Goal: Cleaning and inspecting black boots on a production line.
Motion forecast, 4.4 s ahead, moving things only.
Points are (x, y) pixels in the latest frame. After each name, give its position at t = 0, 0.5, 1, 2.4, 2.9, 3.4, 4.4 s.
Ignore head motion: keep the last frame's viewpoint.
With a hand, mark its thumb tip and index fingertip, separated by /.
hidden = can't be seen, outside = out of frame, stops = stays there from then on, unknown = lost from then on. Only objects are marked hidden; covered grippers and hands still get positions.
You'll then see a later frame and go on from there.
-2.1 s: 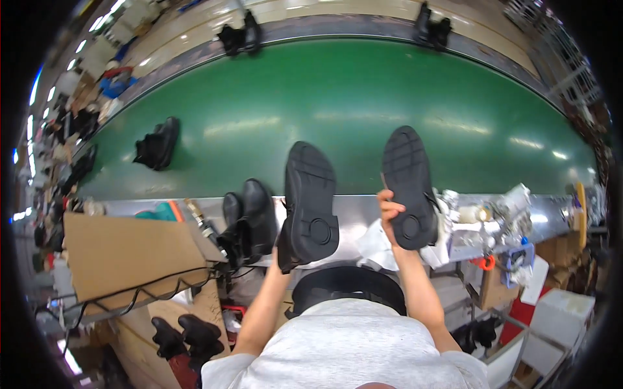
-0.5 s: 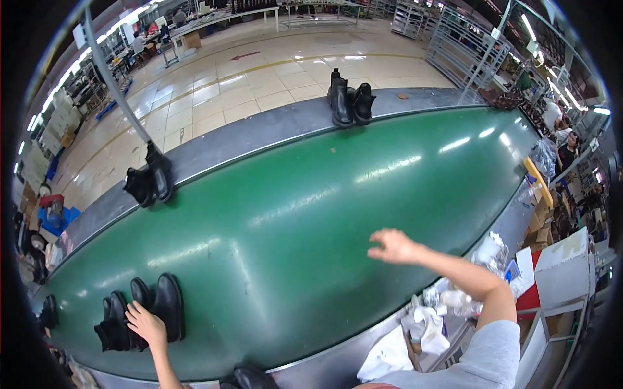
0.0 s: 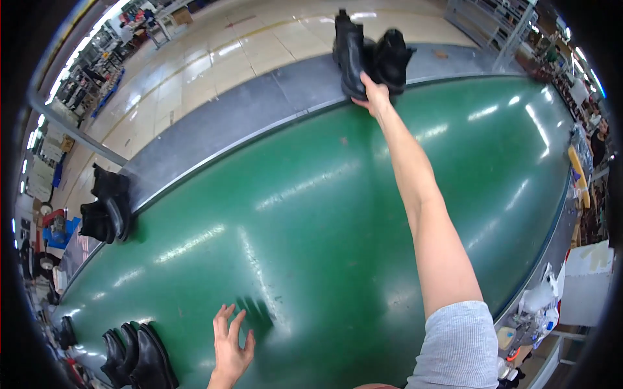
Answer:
black ankle boot: (350, 56) (277, 283) (294, 338) hidden hidden hidden hidden
black ankle boot: (391, 60) (391, 60) (393, 90) (391, 339) stops
left hand: (246, 337)/(241, 315) (253, 286)/(202, 255) (280, 342)/(262, 339) outside stops
right hand: (358, 73)/(357, 82) (332, 253)/(334, 241) (402, 99)/(403, 91) outside outside outside outside

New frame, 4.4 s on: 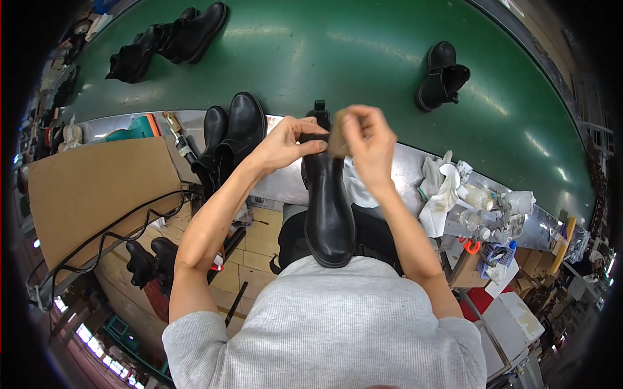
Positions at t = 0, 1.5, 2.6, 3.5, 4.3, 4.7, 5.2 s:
black ankle boot: (328, 194) (330, 189) (351, 180) (317, 175) (334, 197) (339, 194) (322, 196)
small brown rubber block: (339, 134) (411, 182) stops
pointed wooden stick: hidden hidden hidden hidden (540, 199) (390, 166) (392, 167)
left hand: (327, 146)/(334, 140) (325, 141)/(331, 137) (352, 131)/(352, 129) (325, 120)/(311, 126) (334, 139)/(326, 139) (336, 145)/(344, 137) (320, 139)/(312, 137)
right hand: (349, 119)/(352, 113) (343, 146)/(344, 137) (362, 146)/(364, 143) (398, 181)/(405, 175) (529, 209)/(534, 201) (354, 154)/(355, 152) (376, 165)/(385, 157)

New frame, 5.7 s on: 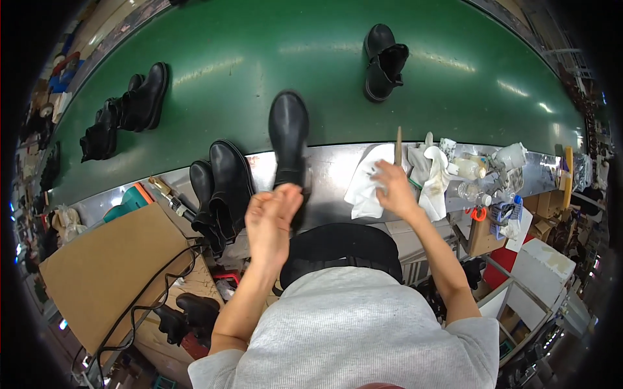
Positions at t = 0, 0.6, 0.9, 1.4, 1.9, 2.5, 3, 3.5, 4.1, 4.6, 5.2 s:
black ankle boot: (289, 151) (310, 146) (295, 147) (275, 168) (306, 151) (289, 115) (281, 71) (231, 66) (194, 69) stops
black ankle boot: (384, 62) (370, 88) (330, 123) (350, 146) (351, 149) (335, 103) (319, 57) (265, 45) (227, 58) stops
black ankle boot: outside outside outside outside outside outside outside outside outside outside (368, 384)
left hand: (278, 192)/(273, 194) (304, 129)/(286, 148) (298, 157)/(281, 144) (280, 173)/(295, 160) (288, 157)/(272, 133) (257, 128)/(267, 126) (254, 99)/(260, 108) (208, 87)/(229, 72) (193, 43)/(160, 43) (413, 172)/(430, 147) (384, 294)/(397, 287)
right hand: (382, 189)/(375, 178) (399, 119)/(398, 119) (378, 179)/(363, 138) (409, 137)/(385, 131) (373, 144)/(358, 135) (359, 96)/(335, 104) (344, 64)/(326, 81) (282, 38)/(266, 53) (273, 104)/(278, 109) (384, 354)/(384, 360) (356, 384)/outside

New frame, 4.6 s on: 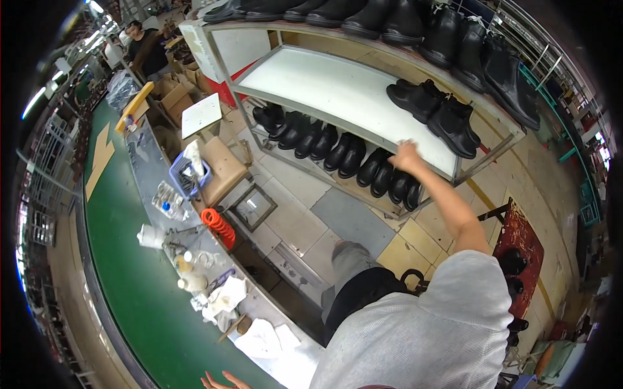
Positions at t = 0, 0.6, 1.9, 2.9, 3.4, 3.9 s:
black ankle boot: (453, 131) (451, 143) (289, 364) outside outside outside
black ankle boot: (461, 119) (439, 127) outside outside (243, 365) (251, 381)
left hand: (223, 373)/(205, 376) (320, 277)/(305, 272) outside outside outside outside
right hand: (392, 159)/(399, 148) (448, 131)/(452, 122) (265, 348)/(280, 345) (249, 385)/(251, 375) (245, 362)/(244, 362) (235, 370)/(245, 368)

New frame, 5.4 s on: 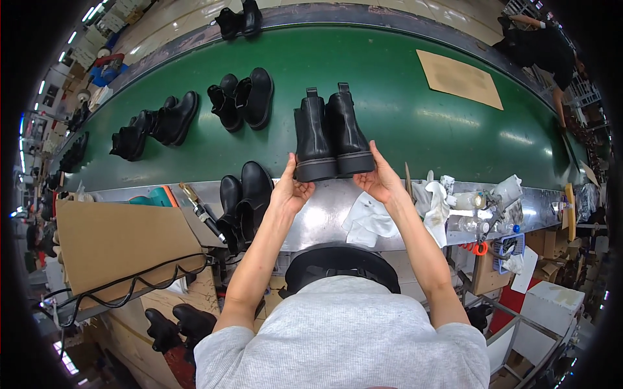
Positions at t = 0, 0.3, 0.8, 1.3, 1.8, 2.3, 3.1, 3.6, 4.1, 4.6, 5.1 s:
black ankle boot: (313, 136) (318, 152) (302, 201) (300, 201) (293, 205) (291, 237) (244, 336) (134, 268) (126, 238) stops
black ankle boot: (349, 131) (356, 150) (334, 201) (358, 200) (368, 199) (338, 199) stops
left hand: (291, 155)/(301, 164) (294, 162)/(304, 167) (308, 191)/(290, 184) (303, 180)/(293, 173) (298, 177)/(291, 180) (279, 200)/(280, 197) (221, 323)/(204, 313) (121, 264)/(110, 266) (112, 239)/(103, 246) (110, 242)/(102, 245) (111, 234)/(107, 234)
right hand: (373, 143)/(361, 156) (371, 157)/(354, 160) (327, 188)/(340, 183) (348, 176)/(353, 161) (355, 173)/(352, 171) (297, 214)/(295, 196) (229, 324)/(221, 308) (230, 300)/(232, 290) (249, 304)/(251, 298) (254, 306)/(256, 301) (292, 303)/(294, 297)

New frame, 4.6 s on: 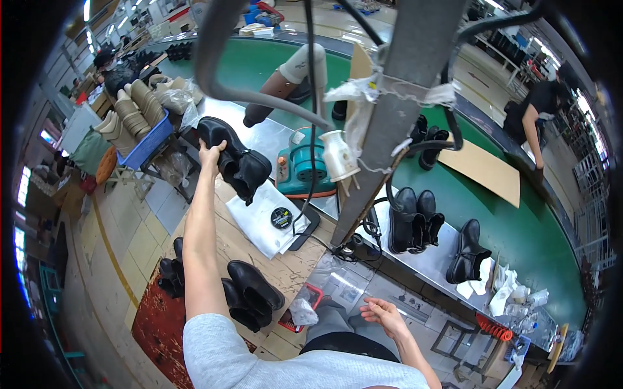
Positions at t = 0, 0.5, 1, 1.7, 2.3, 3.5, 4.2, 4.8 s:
black ankle boot: (236, 159) (226, 161) (220, 246) (442, 303) (449, 278) (453, 264) stops
pointed wooden stick: (492, 269) (492, 269) (494, 270) (481, 289) (484, 271) (482, 265) (478, 262) (476, 261)
left hand: (222, 143)/(201, 136) (217, 139)/(208, 135) (203, 229)/(215, 233) (454, 285)/(436, 265) (469, 263)/(441, 241) (467, 254)/(450, 228) stops
right hand: (370, 305)/(365, 302) (402, 315)/(396, 313) (488, 276)/(489, 276) (483, 294)/(475, 288) (482, 269)/(473, 274) (480, 266)/(471, 271) (474, 265)/(470, 273) (473, 266)/(469, 274)

